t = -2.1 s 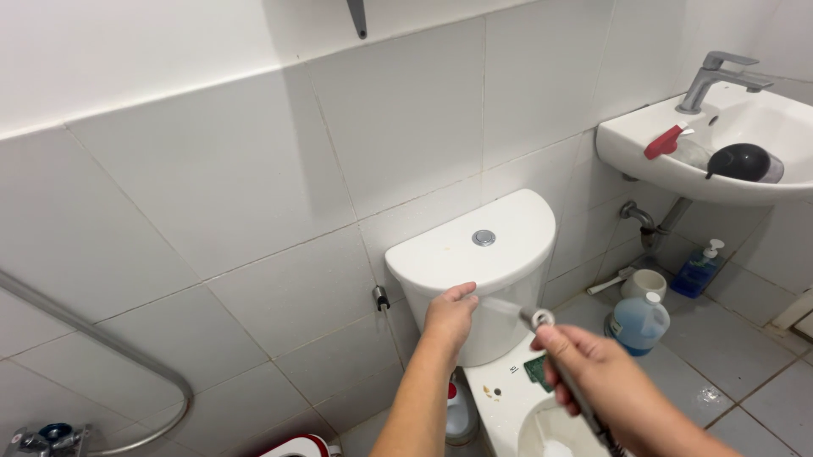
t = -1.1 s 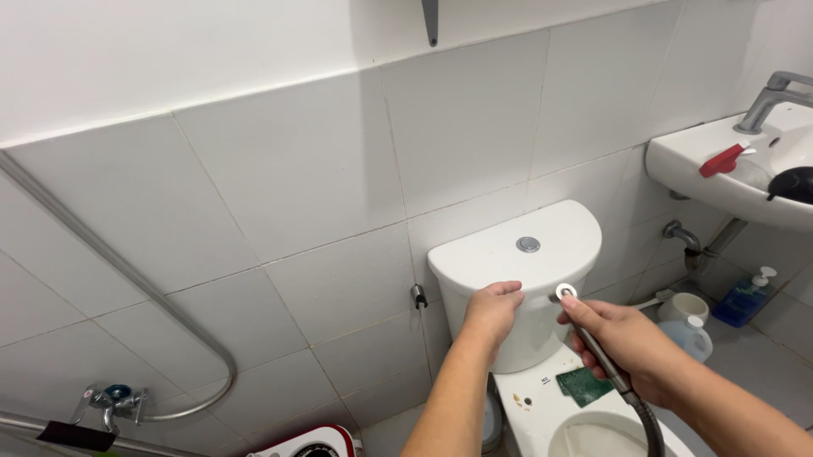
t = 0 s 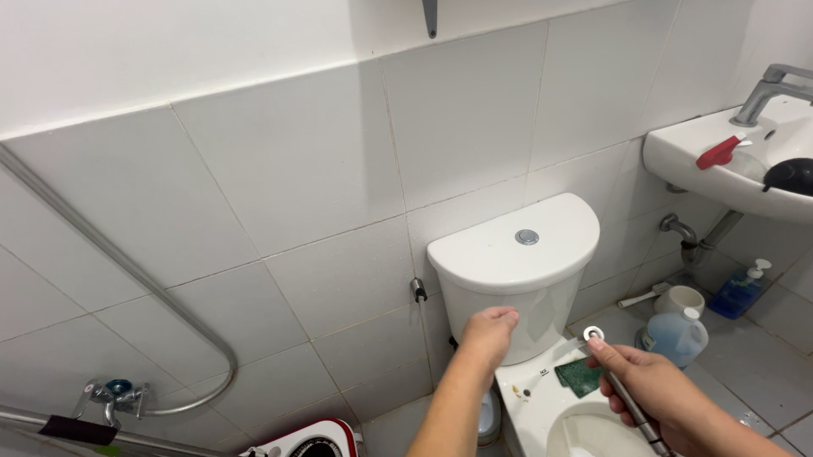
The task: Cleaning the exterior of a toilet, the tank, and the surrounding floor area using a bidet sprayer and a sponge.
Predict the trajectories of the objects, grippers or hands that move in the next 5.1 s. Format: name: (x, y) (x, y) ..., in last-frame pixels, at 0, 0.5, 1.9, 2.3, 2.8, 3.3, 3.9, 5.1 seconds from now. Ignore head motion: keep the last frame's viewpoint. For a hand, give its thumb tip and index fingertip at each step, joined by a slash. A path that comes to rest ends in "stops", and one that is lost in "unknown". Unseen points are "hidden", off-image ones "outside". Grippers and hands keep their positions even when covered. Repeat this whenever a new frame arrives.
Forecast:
metal bidet sprayer: (616, 382) (555, 383) (507, 303) (496, 303) (485, 321) (478, 326) (460, 350) (403, 321)
green scouring sponge: (578, 376) (578, 376) (578, 376) (578, 376) (578, 376) (505, 334) (423, 311) (200, 267)
left hand: (515, 316)/(516, 313) (530, 317)/(553, 344) (507, 301)/(498, 332) (495, 298)/(488, 332) (483, 317)/(477, 346) (475, 322)/(472, 351) (457, 347)/(456, 376) (398, 320)/(407, 363)
right hand: (593, 341)/(592, 372) (548, 335)/(532, 363) (515, 297)/(504, 312) (554, 374)/(565, 371) (538, 395)/(553, 378) (559, 375)/(573, 363) (506, 370)/(514, 374) (416, 311)/(415, 314)

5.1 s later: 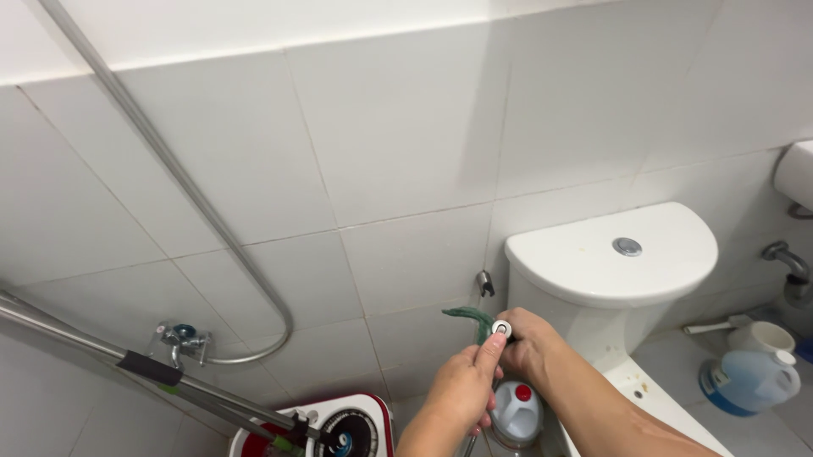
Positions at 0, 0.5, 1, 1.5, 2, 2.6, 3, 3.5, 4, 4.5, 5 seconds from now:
metal bidet sprayer: (499, 334) (470, 307) (450, 293) (445, 296) (438, 304) (432, 306) (433, 310) (440, 310) (443, 305) (446, 303) (449, 302)
green scouring sponge: (473, 319) (457, 310) (456, 301) (444, 307) (442, 300) (440, 306) (439, 311) (445, 298) (435, 306) (441, 298) (439, 310)
left hand: (497, 333)/(496, 376) (465, 308)/(468, 352) (447, 295)/(450, 340) (441, 295)/(445, 341) (435, 306)/(439, 351) (429, 309)/(435, 357) (431, 312)/(434, 361) (437, 314)/(442, 361) (439, 306)/(444, 356) (444, 305)/(447, 352) (445, 304)/(447, 352)
right hand: (492, 317)/(491, 321) (465, 304)/(460, 309) (469, 283)/(458, 296) (452, 283)/(452, 308) (450, 306)/(446, 310) (450, 303)/(441, 309) (459, 277)/(443, 304) (449, 305)/(454, 311) (447, 292)/(436, 309) (447, 296)/(443, 306) (446, 306)/(442, 313)

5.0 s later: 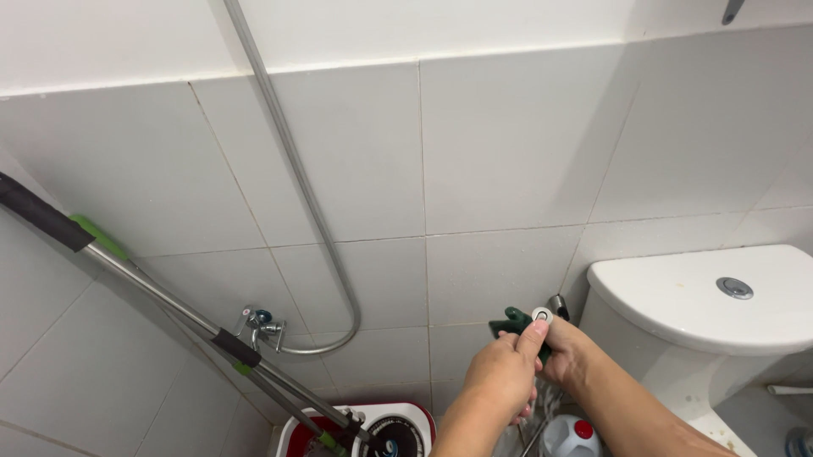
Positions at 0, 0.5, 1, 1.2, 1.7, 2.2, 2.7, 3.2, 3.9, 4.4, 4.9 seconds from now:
metal bidet sprayer: (541, 319) (537, 306) (540, 306) (544, 307) (551, 307) (557, 295) (562, 286) (556, 287) (536, 300) (459, 306) (381, 333)
green scouring sponge: (513, 324) (509, 313) (516, 311) (521, 307) (533, 312) (541, 316) (550, 321) (560, 325) (548, 315) (519, 288) (309, 265)
left hand: (538, 320)/(534, 370) (534, 307)/(532, 356) (536, 306)/(534, 355) (541, 306)/(538, 358) (550, 306)/(545, 357) (556, 296)/(554, 346) (561, 287)/(562, 337) (556, 287)/(560, 336) (530, 287)/(540, 341) (492, 295)/(471, 324) (398, 316)/(405, 339)
right hand: (519, 321)/(515, 327) (537, 306)/(527, 311) (519, 296)/(526, 316) (530, 299)/(522, 300) (557, 273)/(543, 301) (536, 286)/(534, 301) (524, 287)/(525, 295) (536, 275)/(545, 299) (522, 274)/(530, 295) (495, 273)/(497, 277) (315, 235)/(313, 235)

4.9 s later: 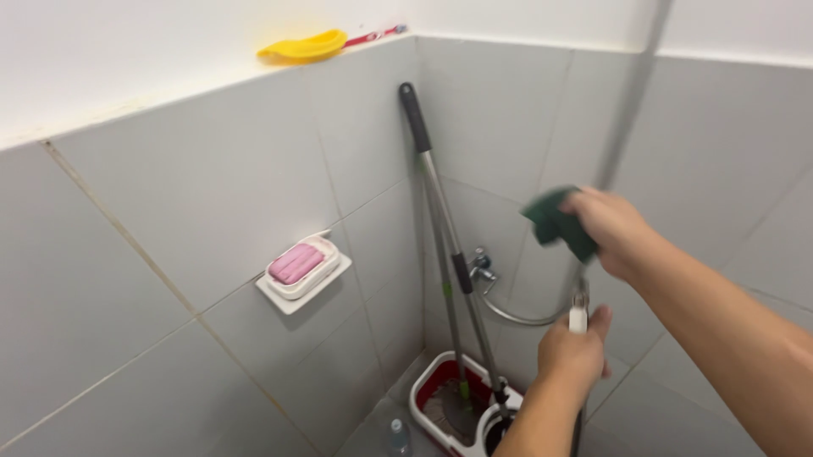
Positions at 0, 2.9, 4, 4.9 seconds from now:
metal bidet sprayer: (579, 314) (445, 262) (454, 252) (787, 394)
green scouring sponge: (560, 223) (287, 251) (281, 240) hidden
left hand: (609, 307)/(596, 334) (465, 225)/(462, 252) (461, 249)/(467, 261) (791, 391)/(736, 432)
right hand: (568, 205)/(562, 205) (298, 229)/(304, 236) (328, 239)/(340, 195) outside

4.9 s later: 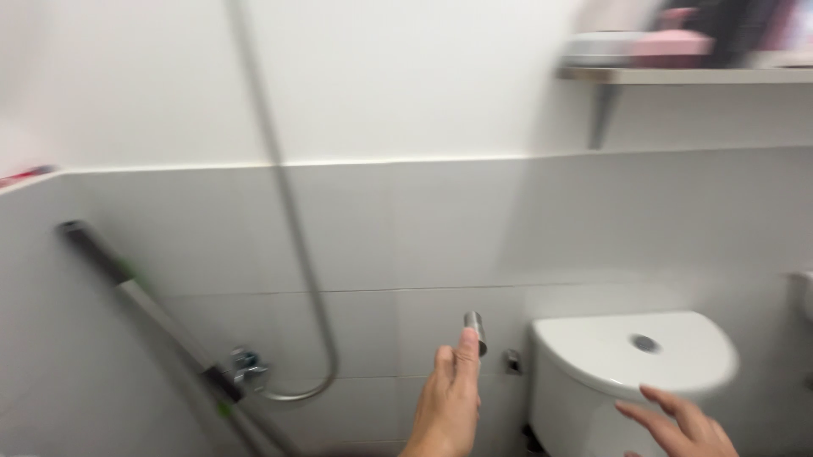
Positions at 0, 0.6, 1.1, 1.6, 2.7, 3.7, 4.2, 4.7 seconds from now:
metal bidet sprayer: (475, 334) (585, 391) (601, 416) outside outside outside outside outside
left hand: (469, 333)/(472, 372) (580, 393)/(565, 445) (591, 378)/(580, 454) outside outside outside outside outside
right hand: (628, 440)/(628, 410) outside outside outside outside outside outside outside

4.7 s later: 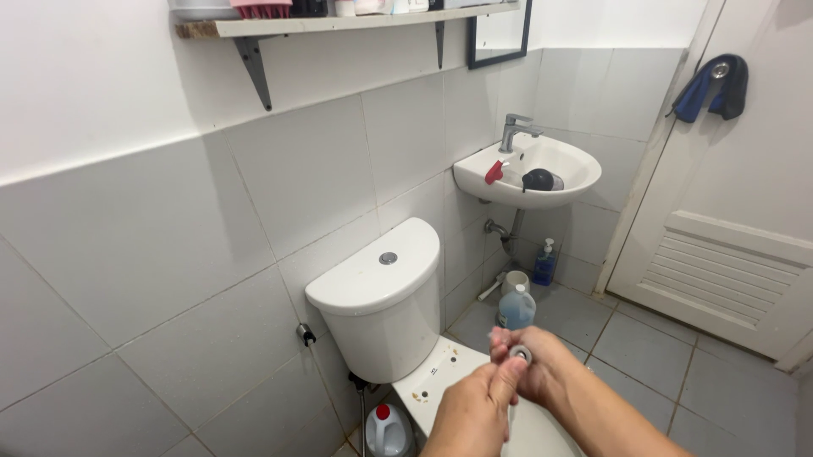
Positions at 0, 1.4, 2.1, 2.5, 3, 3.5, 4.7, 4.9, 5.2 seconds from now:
metal bidet sprayer: (520, 359) (581, 429) (476, 360) (443, 336) (448, 337) (456, 347) (464, 349) (467, 353) (473, 350)
left hand: (517, 356)/(511, 406) (476, 332)/(488, 331) (439, 307)/(451, 307) (424, 305)/(432, 308) (420, 328)/(426, 330) (448, 339)/(454, 337) (453, 337)/(458, 341) stops
right hand: (504, 336)/(499, 334) (552, 388)/(535, 413) (457, 337)/(454, 364) (429, 314)/(428, 341) (433, 314)/(434, 338) (443, 328)/(446, 354) (442, 320)/(447, 348) (445, 322)/(449, 351) (447, 317)/(453, 348)

